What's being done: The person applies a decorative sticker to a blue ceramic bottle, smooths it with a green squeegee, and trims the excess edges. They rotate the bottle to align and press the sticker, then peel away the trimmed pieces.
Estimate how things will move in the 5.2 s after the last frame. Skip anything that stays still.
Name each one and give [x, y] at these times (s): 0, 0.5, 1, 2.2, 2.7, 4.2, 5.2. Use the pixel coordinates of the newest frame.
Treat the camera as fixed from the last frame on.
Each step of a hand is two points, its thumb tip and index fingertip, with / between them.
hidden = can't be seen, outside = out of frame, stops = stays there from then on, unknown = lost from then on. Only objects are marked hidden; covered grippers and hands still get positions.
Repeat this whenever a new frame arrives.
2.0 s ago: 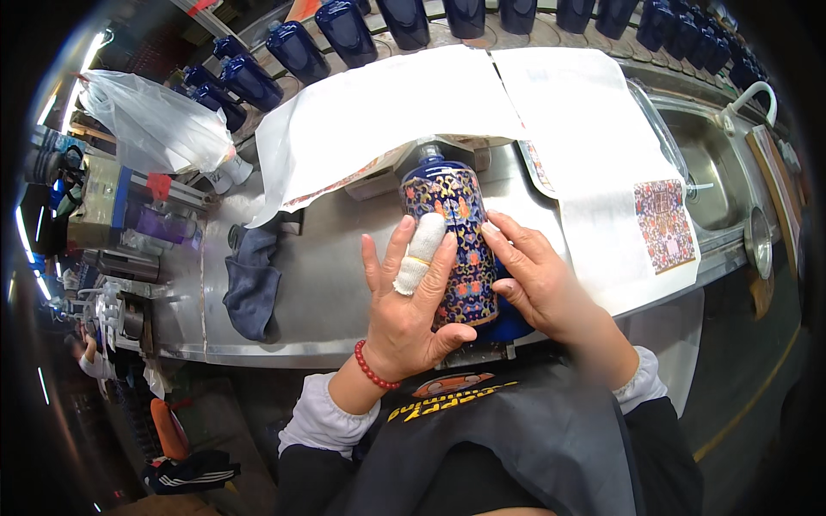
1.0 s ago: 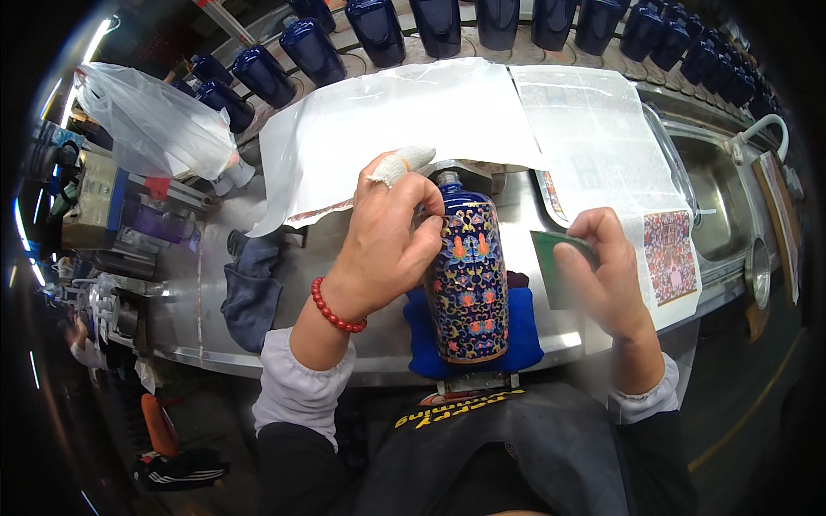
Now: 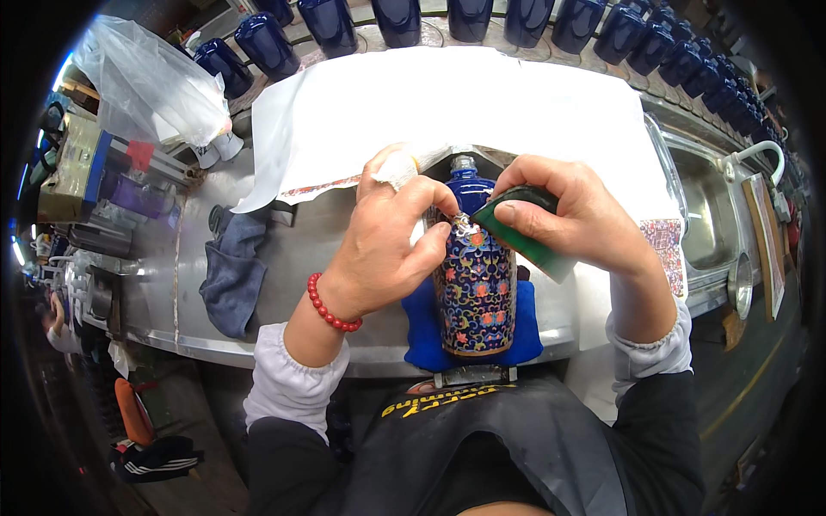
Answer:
blue ceramic bottle with floral sticker: [474, 271] [474, 271] [478, 265] [476, 260] [473, 261] [475, 263] [490, 265]
green squeegee: [527, 235] [530, 229] [550, 227] hidden [551, 200] [537, 245] [532, 202]
left hand: [437, 231]/[445, 214] [433, 234]/[442, 218] [452, 211]/[457, 202] [469, 265]/[443, 201] [462, 305]/[422, 221] [486, 279]/[465, 207] [494, 278]/[457, 204]
right hand: [499, 215]/[500, 199] [502, 214]/[506, 198] [534, 202]/[533, 189] [539, 235]/[508, 191] [549, 212]/[531, 171] [538, 229]/[535, 195] [529, 231]/[512, 201]

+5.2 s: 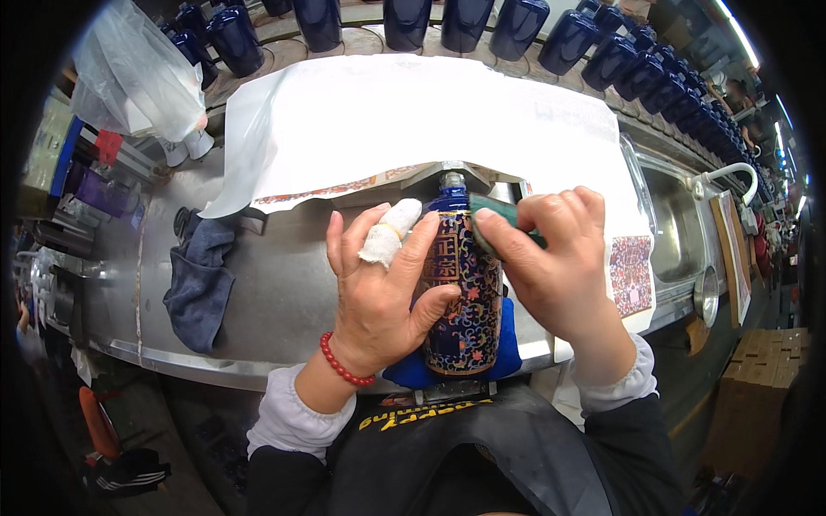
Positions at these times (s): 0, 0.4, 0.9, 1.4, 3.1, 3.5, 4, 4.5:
blue ceramic bottle with floral sticker: [461, 281] [466, 282] [471, 283] [480, 285] [510, 287] [501, 276] [523, 267] [562, 286]
green squeegee: [506, 219] [553, 225] hidden hidden hidden hidden hidden hidden
left hand: [465, 294]/[429, 219] [492, 389]/[489, 275] [469, 356]/[424, 242] [491, 304]/[458, 215] [506, 299]/[475, 221] [490, 289]/[450, 201] [521, 239]/[480, 185] [578, 238]/[533, 192]
right hand: [501, 248]/[486, 218] [552, 241]/[552, 196] [529, 268]/[511, 220] [530, 270]/[513, 224] [563, 244]/[540, 201] [546, 278]/[555, 236] [558, 336]/[569, 305] [585, 350]/[598, 321]

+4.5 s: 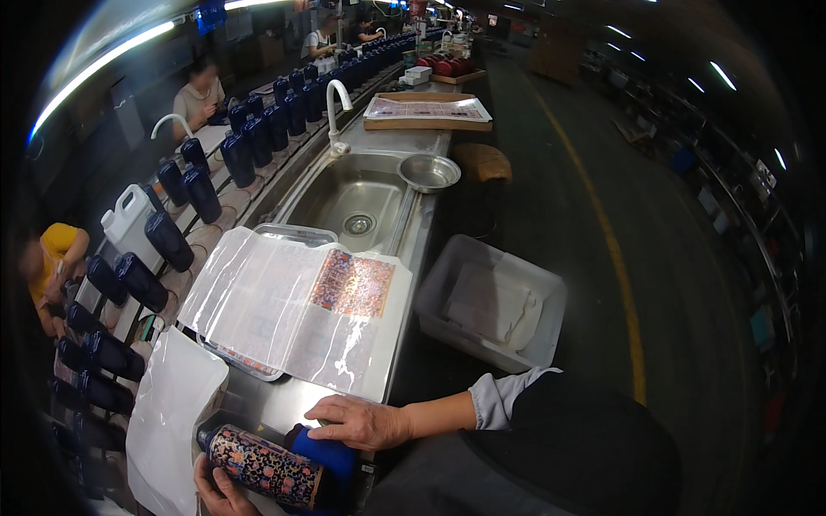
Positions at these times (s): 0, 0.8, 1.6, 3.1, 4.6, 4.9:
blue ceramic bottle with floral sticker: [261, 462] [270, 456] [269, 468] [258, 504] [247, 511] [247, 511]
green squeegee: hidden hidden hidden [304, 442] [179, 471] [179, 468]
left hand: [219, 469]/[209, 458] [212, 463]/[208, 455] [220, 481]/[201, 468] outside [216, 502]/[210, 492] [215, 501]/[208, 489]
right hand: [343, 437]/[311, 432] [356, 423]/[326, 420] [352, 434]/[320, 431] [314, 452]/[288, 432] [180, 487]/[182, 484] [181, 484]/[183, 482]

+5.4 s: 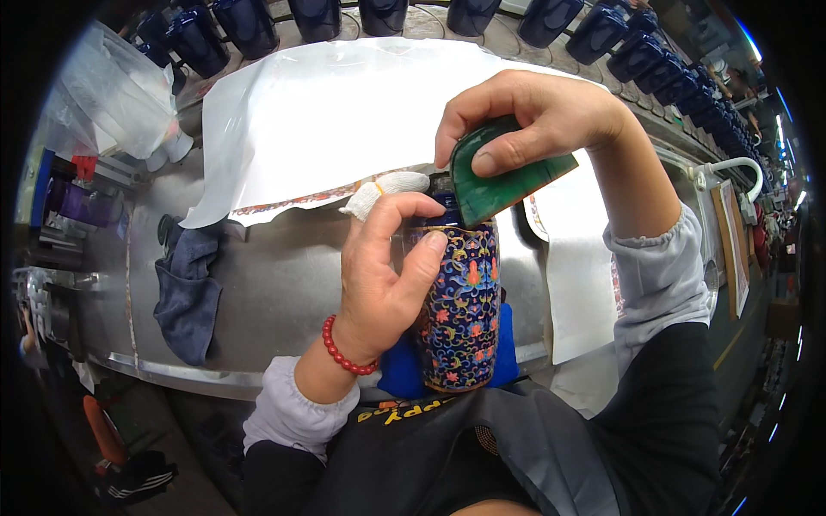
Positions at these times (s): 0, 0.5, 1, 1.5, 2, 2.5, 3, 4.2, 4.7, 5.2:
blue ceramic bottle with floral sticker: [457, 297] [467, 298] [474, 301] [482, 304] [489, 305] [499, 304] [497, 305] [503, 306] [500, 304] [497, 300]
green squeegee: [505, 173] [529, 191] [531, 217] [539, 226] [540, 228] [585, 271] hidden hidden hidden hidden
left hand: [433, 238]/[432, 208] [438, 254]/[456, 224] [439, 269]/[458, 244] [445, 276]/[473, 248] [444, 274]/[457, 238] [474, 289]/[489, 250] [476, 291]/[480, 238] [541, 329]/[511, 224] [534, 340]/[476, 225] [561, 346]/[524, 233]
right hand: [474, 178]/[444, 165] [513, 181]/[484, 150] [516, 208]/[497, 174] [533, 220]/[516, 183] [533, 221]/[517, 184] [583, 283]/[592, 249] [534, 275]/[505, 240] [540, 286]/[537, 235] [536, 284]/[535, 232] [536, 284]/[528, 231]

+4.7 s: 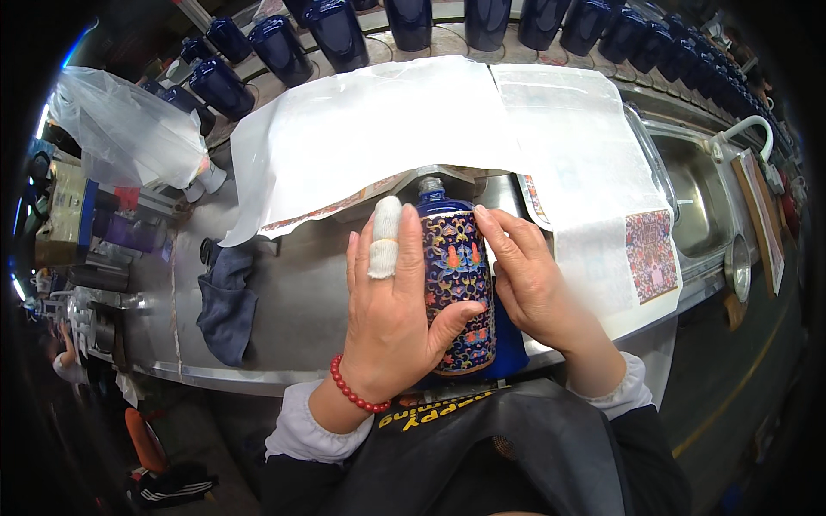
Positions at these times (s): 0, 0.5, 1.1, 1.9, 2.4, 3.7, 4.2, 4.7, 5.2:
left hand: [486, 313]/[412, 211] [521, 320]/[457, 212] [480, 393]/[426, 281] [480, 337]/[416, 222] [489, 364]/[404, 241] [486, 386]/[430, 271] unknown
right hand: [503, 266]/[479, 212] [505, 267]/[476, 213] [503, 264]/[477, 207] [495, 268]/[459, 214] [497, 283]/[458, 237] [489, 315]/[455, 276] [495, 319]/[464, 277] [495, 335]/[464, 296] [500, 342]/[470, 307]

